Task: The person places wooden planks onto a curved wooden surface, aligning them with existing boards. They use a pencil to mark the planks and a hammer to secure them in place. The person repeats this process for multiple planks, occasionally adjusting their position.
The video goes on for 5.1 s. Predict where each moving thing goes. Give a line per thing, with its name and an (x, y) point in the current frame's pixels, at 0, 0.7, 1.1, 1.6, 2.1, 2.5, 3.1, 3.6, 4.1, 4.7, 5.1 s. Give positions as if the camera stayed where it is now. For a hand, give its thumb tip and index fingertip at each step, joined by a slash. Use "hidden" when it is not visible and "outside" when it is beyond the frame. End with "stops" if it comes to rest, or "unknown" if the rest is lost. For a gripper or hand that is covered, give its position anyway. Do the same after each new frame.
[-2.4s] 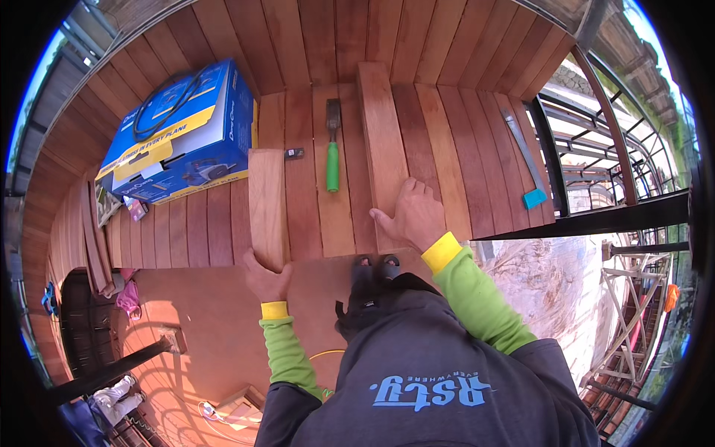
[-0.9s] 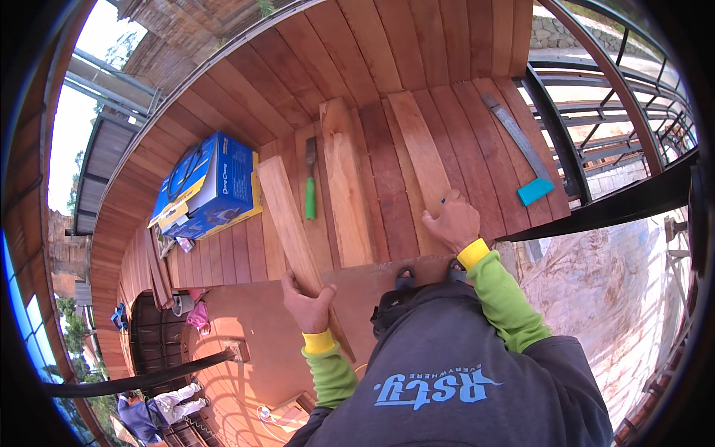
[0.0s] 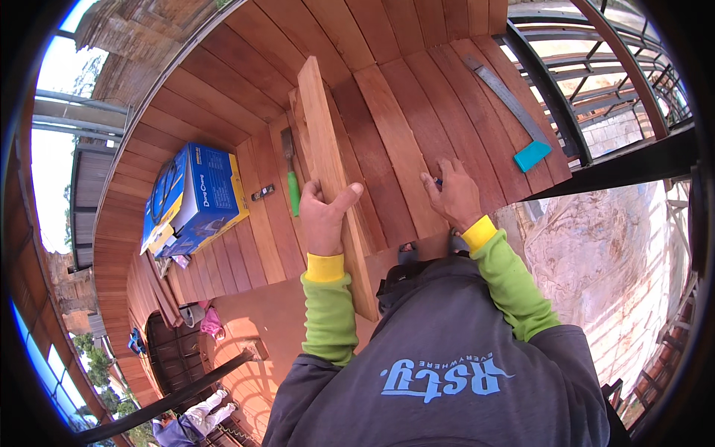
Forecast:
light wooden plank: (333, 184) (393, 167) (391, 158) (393, 153) (394, 150) (400, 150) stops
light wooden plank: (398, 148) (412, 150) (412, 150) (412, 150) hidden hidden hidden hidden hidden hidden hidden
blue pencil: (437, 181) (453, 257) (443, 240) (441, 235) (449, 232) (450, 235) stops
left hand: (355, 186)/(335, 177) (404, 147)/(369, 151) (406, 139)/(365, 139) (405, 135)/(368, 134) (399, 131)/(375, 139) (395, 183)/(396, 183) stops
right hand: (425, 176)/(440, 163) (439, 257)/(449, 257) (427, 240)/(434, 246) (425, 231)/(431, 241) (433, 226)/(434, 238) (433, 229)/(437, 238) (432, 231)/(433, 243) (430, 231)/(430, 245) stops

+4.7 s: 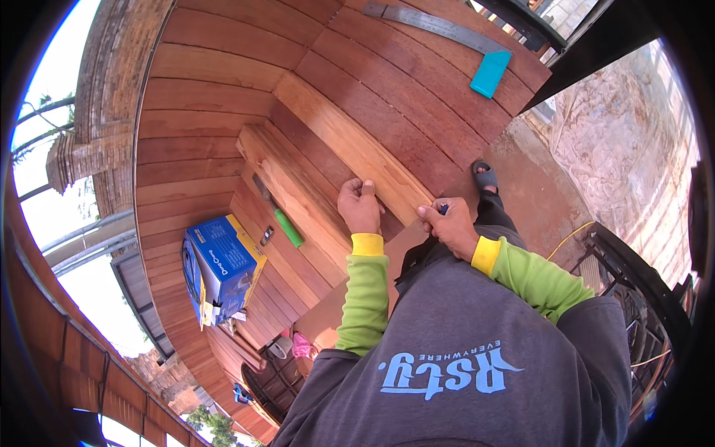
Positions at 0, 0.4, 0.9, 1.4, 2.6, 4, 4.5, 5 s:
left hand: (368, 179)/(367, 180) (367, 180)/(368, 180) (366, 179)/(369, 181) (368, 180)/(369, 181) (305, 81)/(278, 101) stops

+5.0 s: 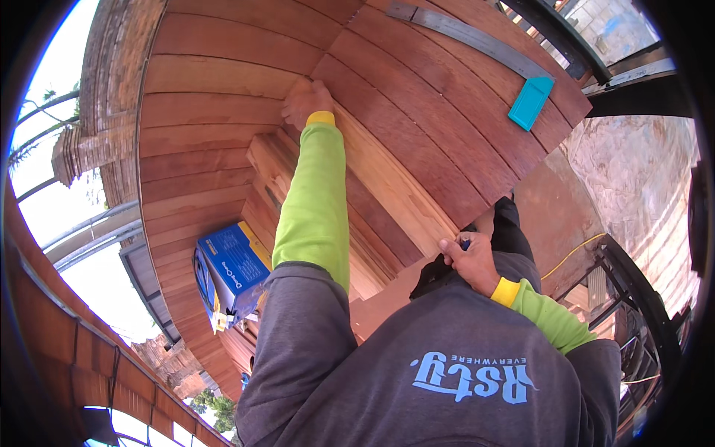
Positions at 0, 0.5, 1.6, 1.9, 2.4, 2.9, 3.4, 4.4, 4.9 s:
blue pencil: (465, 245) (465, 244) (471, 242) (482, 244) (365, 106) (339, 88) (433, 186) (489, 261) (460, 230)
left hand: (318, 84)/(289, 105) (319, 85)/(290, 105) (320, 101)/(305, 111) stops
right hand: (444, 241)/(448, 256) (444, 241)/(448, 256) (447, 240)/(454, 255) (461, 233)/(460, 250) (369, 77)/(365, 101) (330, 70)/(336, 88) (423, 171)/(429, 185) (475, 255)/(478, 253) (449, 228)/(451, 223)

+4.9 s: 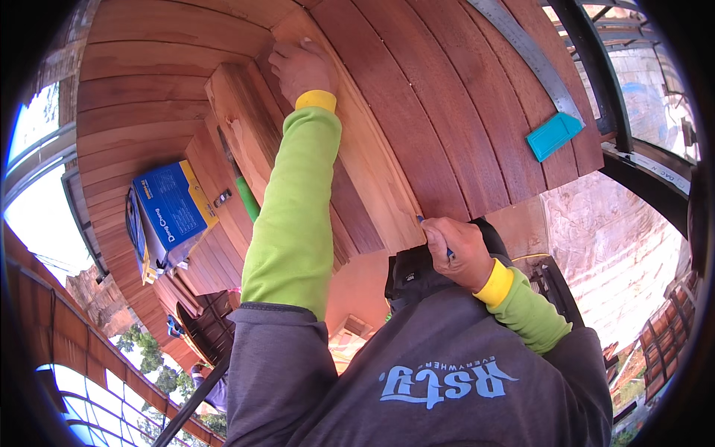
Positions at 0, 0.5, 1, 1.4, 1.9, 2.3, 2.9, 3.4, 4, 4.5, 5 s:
blue pencil: (436, 237) (343, 43) (319, 8) (317, 6) (419, 189) (455, 251) (445, 261) (445, 257) (344, 47) (317, 1) (454, 274)
right hand: (425, 231)/(427, 226) (333, 28)/(340, 39) outside/(316, 3) outside/(316, 4) (409, 179)/(413, 182) (448, 252)/(446, 239) (435, 257)/(433, 247) (440, 257)/(437, 246) (325, 36)/(339, 46) outside/(318, 5) (450, 263)/(449, 264)

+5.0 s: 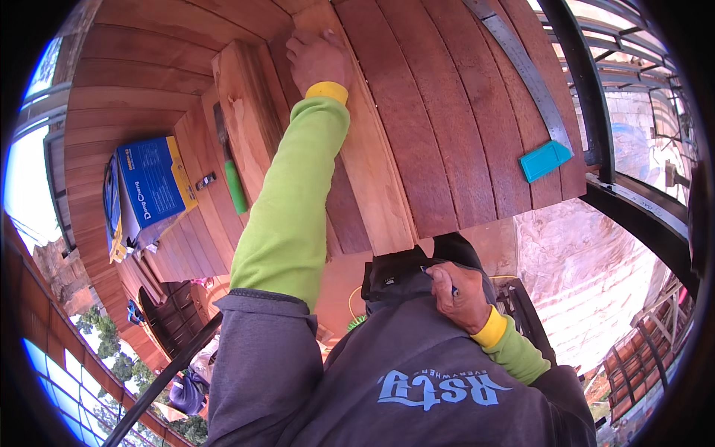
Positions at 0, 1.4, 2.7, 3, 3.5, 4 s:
light wooden plank: (362, 129) (204, 284) (259, 342) (247, 335) (232, 310) (218, 260)
light wooden plank: hidden (362, 124) (329, 106) (389, 113) (386, 125) (373, 131)
blue pencil: (439, 279) hidden hidden hidden (470, 228) (439, 225)
left hand: (329, 31)/(301, 38) (141, 264)/(146, 235) (206, 350)/(205, 328) (196, 338)/(196, 317) (190, 299)/(197, 276) (174, 231)/(192, 199)
right hand: (436, 268)/(434, 270) (416, 180)/(392, 154) (292, 104)/(331, 71) (347, 91)/(373, 67) (444, 229)/(472, 226) (427, 218)/(423, 230)

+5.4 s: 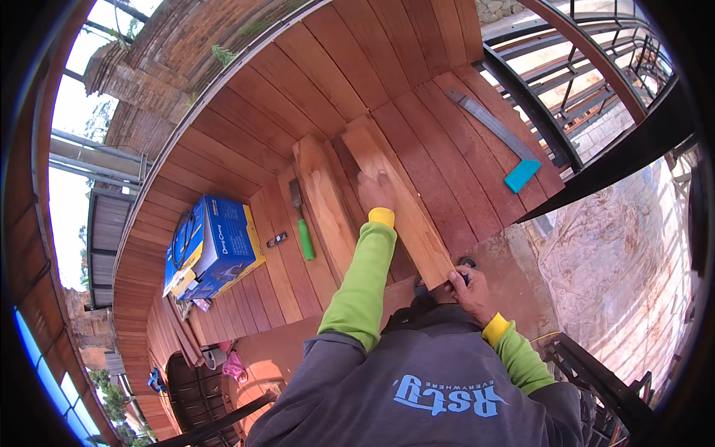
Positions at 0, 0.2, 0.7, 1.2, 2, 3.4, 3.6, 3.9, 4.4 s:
light wooden plank: (399, 206) (392, 201) (390, 195) (390, 194) (391, 199) (389, 202) (391, 200) (383, 202) (392, 198)
blue pencil: (464, 278) (457, 275) (451, 271) (447, 272) (443, 277) (438, 278) (437, 278) (440, 283) hidden
left hand: (382, 170)/(366, 175) (377, 169)/(361, 172) (377, 164)/(359, 166) (376, 162)/(359, 165) (370, 160)/(353, 164) (368, 161)/(352, 165) (370, 161)/(354, 165) stops
right hand: (450, 271)/(446, 276) (445, 268)/(441, 275) (440, 264)/(436, 273) (437, 263)/(434, 272) (427, 269)/(425, 278) (425, 270)/(421, 282) (427, 269)/(423, 283) (425, 280)/(444, 270) (413, 290)/(440, 259)

